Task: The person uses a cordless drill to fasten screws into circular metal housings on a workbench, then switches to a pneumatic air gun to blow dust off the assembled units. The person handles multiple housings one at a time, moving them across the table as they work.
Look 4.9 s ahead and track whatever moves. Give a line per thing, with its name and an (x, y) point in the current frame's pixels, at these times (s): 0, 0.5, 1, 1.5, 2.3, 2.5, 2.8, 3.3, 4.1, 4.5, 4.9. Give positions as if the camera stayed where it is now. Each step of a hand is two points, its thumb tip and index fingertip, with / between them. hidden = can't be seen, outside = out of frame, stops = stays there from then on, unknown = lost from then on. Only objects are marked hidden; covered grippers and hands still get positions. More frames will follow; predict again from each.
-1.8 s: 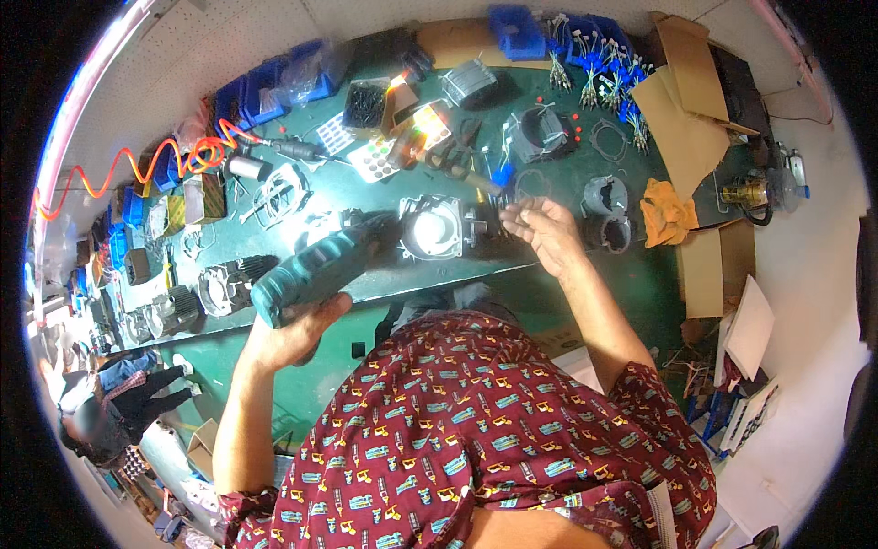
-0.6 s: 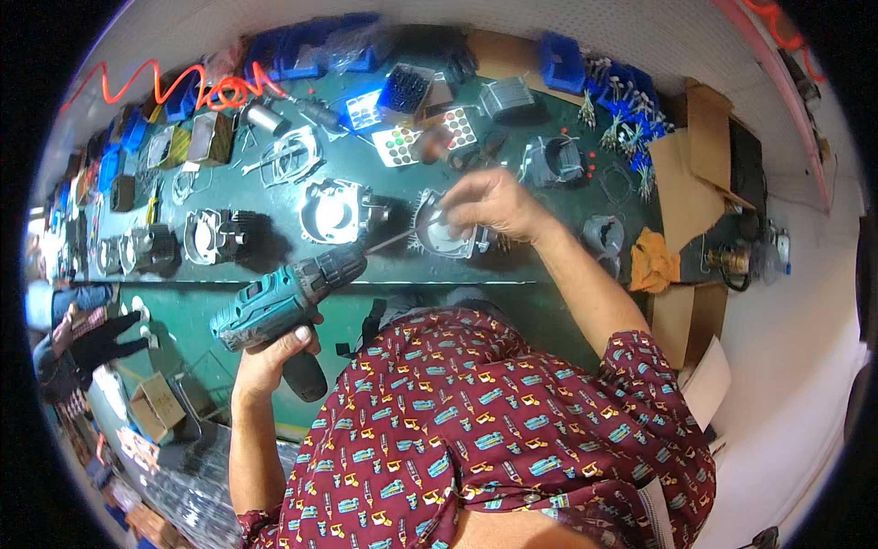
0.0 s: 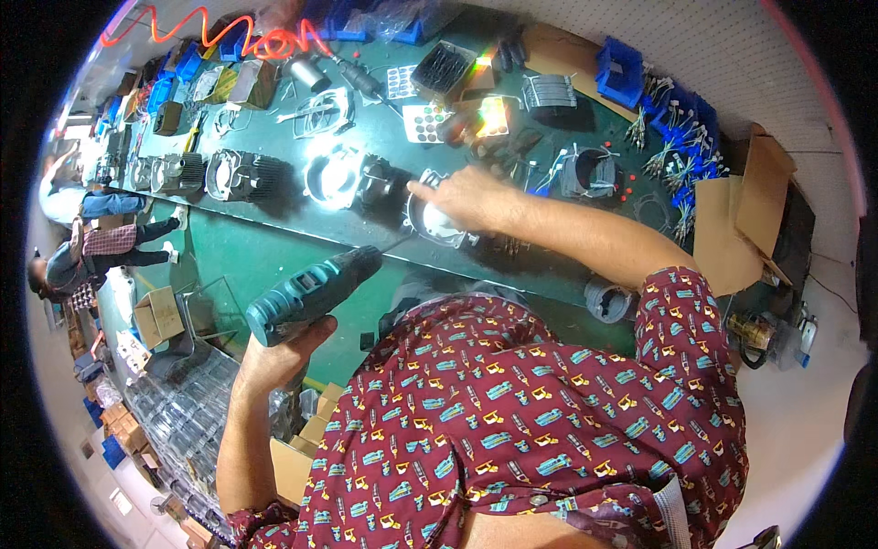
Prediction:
teal cordless drill: (309, 295) (323, 295) (338, 284) (359, 276) (349, 268) (347, 272) (331, 274) (291, 289) (299, 304) stops
left hand: (331, 327)/(327, 301) (342, 325)/(341, 291) (353, 315)/(350, 292) (356, 299)/(347, 284) (363, 300)/(354, 280) (361, 304)/(354, 284) (349, 304)/(344, 282) (323, 322)/(315, 290) (329, 332)/(321, 306) stops
right hand: (453, 216)/(421, 185) (449, 216)/(424, 191) (448, 219)/(423, 190) (444, 214)/(417, 189) (447, 208)/(423, 186) (447, 210)/(434, 192) (450, 220)/(432, 193) (462, 187)/(445, 183) (444, 201)/(439, 193) (437, 198)/(428, 190) (436, 201)/(427, 188)

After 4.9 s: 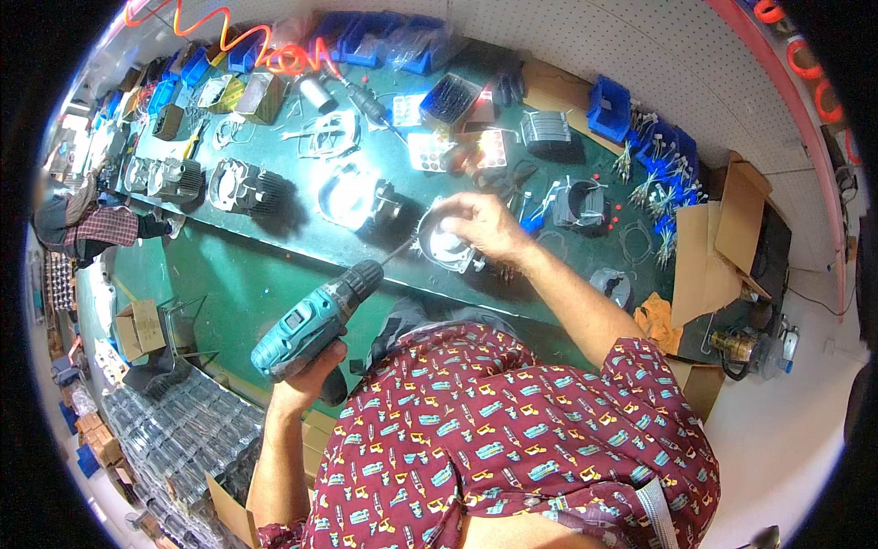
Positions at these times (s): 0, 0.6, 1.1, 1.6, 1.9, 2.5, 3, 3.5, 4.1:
teal cordless drill: (311, 327) (315, 334) (308, 337) (306, 327) (311, 323) (324, 331) (319, 334) (332, 326) (440, 322)
left hand: (342, 349)/(335, 328) (342, 355)/(336, 334) (330, 360)/(324, 341) (326, 348)/(321, 337) (330, 345)/(324, 336) (346, 353)/(340, 344) (344, 360)/(337, 339) (355, 353)/(349, 333) (403, 325)/(400, 309)
right hand: (445, 225)/(435, 213) (454, 243)/(433, 205) (451, 251)/(424, 212) (450, 251)/(429, 211) (457, 252)/(446, 214) (456, 250)/(436, 207) (453, 228)/(455, 211) (481, 221)/(479, 218) (466, 223)/(472, 218)

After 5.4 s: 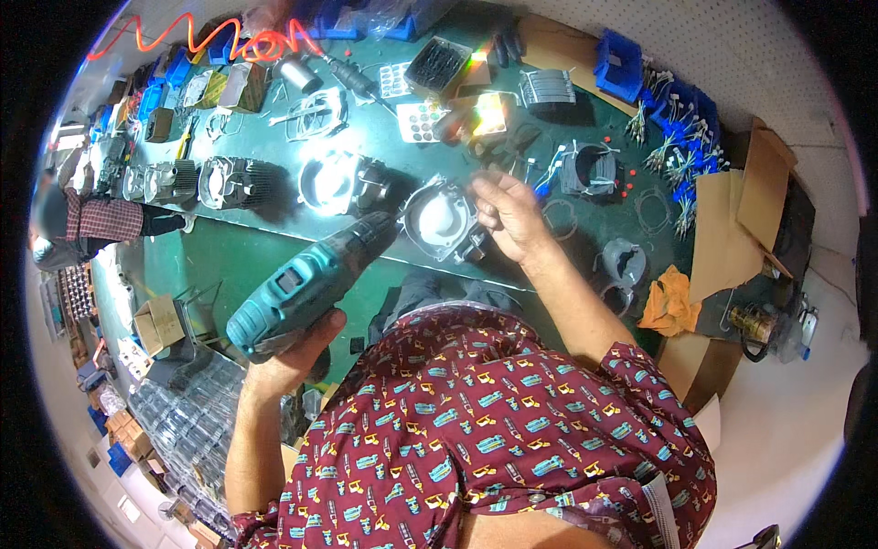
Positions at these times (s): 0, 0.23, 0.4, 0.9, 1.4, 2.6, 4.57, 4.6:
teal cordless drill: (302, 288) (296, 294) (290, 297) (278, 317) (322, 297) (360, 287) (314, 288) (317, 288)
left hand: (340, 320)/(329, 292) (336, 323)/(328, 296) (330, 328)/(321, 300) (311, 342)/(304, 318) (340, 324)/(334, 308) (350, 307)/(344, 282) (336, 316)/(331, 293) (340, 314)/(334, 293)
right hand: (481, 182)/(474, 178) (472, 175)/(465, 174) (461, 181)/(455, 186) (429, 201)/(427, 193) (449, 199)/(453, 180) (447, 198)/(446, 180) (454, 181)/(459, 162) (454, 191)/(461, 169)

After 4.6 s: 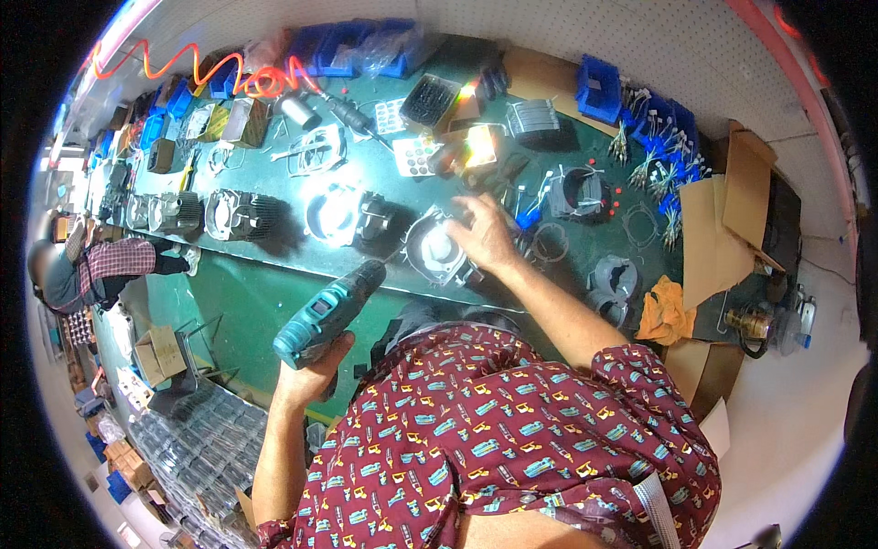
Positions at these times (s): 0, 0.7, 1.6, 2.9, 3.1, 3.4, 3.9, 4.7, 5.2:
teal cordless drill: (325, 316) (337, 247) (343, 243) (320, 292) (328, 299) (327, 301) (313, 314) (347, 327) (385, 329)
left hand: (348, 340)/(341, 321) (341, 275)/(339, 256) (345, 274)/(339, 260) (352, 322)/(347, 294) (361, 330)/(354, 308) (361, 330)/(356, 308) (343, 344)/(336, 320) (365, 355)/(361, 331) (399, 340)/(381, 326)
right hand: (449, 220)/(454, 200) (450, 232)/(443, 214) (446, 230)/(442, 207) (492, 214)/(486, 200) (487, 216)/(485, 207) (479, 220)/(468, 212) (476, 236)/(462, 234) (459, 250)/(459, 217) (460, 245)/(452, 218)

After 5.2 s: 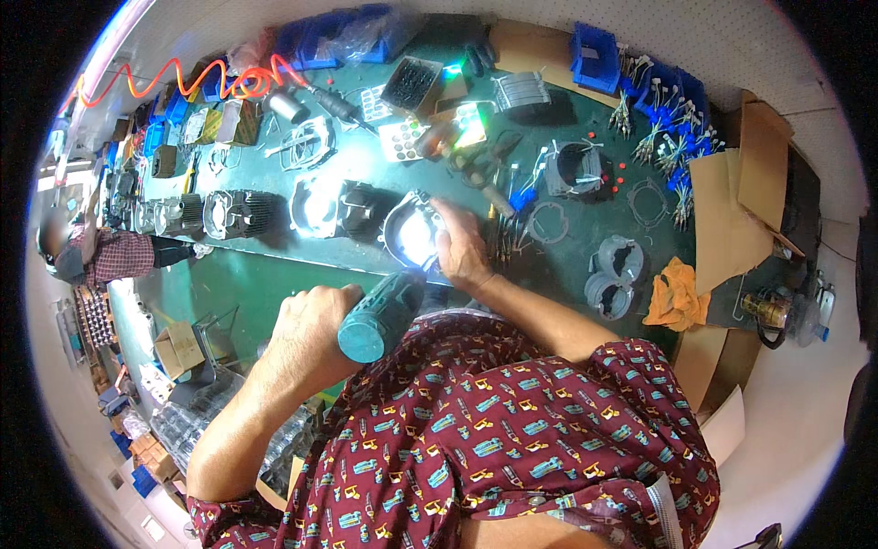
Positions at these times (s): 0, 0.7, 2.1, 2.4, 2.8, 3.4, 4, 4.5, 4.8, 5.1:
teal cordless drill: (380, 316) (365, 313) (602, 201) stops
round finned metal housing: (416, 231) (411, 231) (466, 252) (466, 252) (466, 252) (447, 236) (429, 221) (418, 216) stops
black pneumatic gun with orange coiled hose: (335, 106) (335, 106) (335, 106) (335, 106) (311, 98) (210, 183) (290, 211) (311, 200) (373, 186) (367, 194)
left hand: (369, 332)/(354, 318) (357, 340)/(348, 318) (307, 209)/(310, 201) (290, 257)/(292, 252) (286, 240)/(289, 230) (276, 120)/(297, 109) (356, 174)/(355, 167) (378, 171)/(376, 161) (432, 189)/(437, 172) (429, 190)/(421, 180)
right hand: (446, 229)/(437, 202) (436, 232)/(429, 199) (572, 167)/(586, 157) (383, 139)/(400, 116) (351, 115)/(372, 100) (354, 189)/(368, 144) (439, 250)/(469, 215) (434, 245)/(456, 209) (430, 246)/(452, 208) (426, 246)/(448, 206)

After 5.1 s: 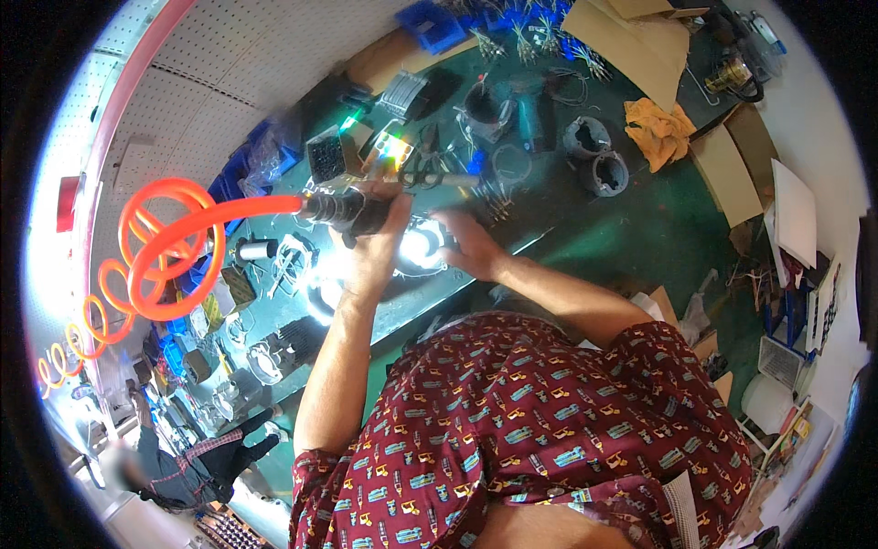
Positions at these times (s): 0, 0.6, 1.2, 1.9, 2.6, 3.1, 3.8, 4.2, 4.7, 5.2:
black pneumatic gun with orange coiled hose: (354, 213) (309, 294) (328, 314) (338, 322) (362, 312) (349, 310) (318, 300) (319, 309) (339, 271) (337, 277)
left hand: (405, 201)/(392, 198) (354, 255)/(343, 246) (363, 283)/(348, 279) (378, 293)/(362, 279) (406, 284)/(390, 281) (392, 286)/(376, 274) (348, 266)/(337, 262) (349, 274)/(332, 271) (380, 251)/(368, 240) (378, 253)/(364, 243)

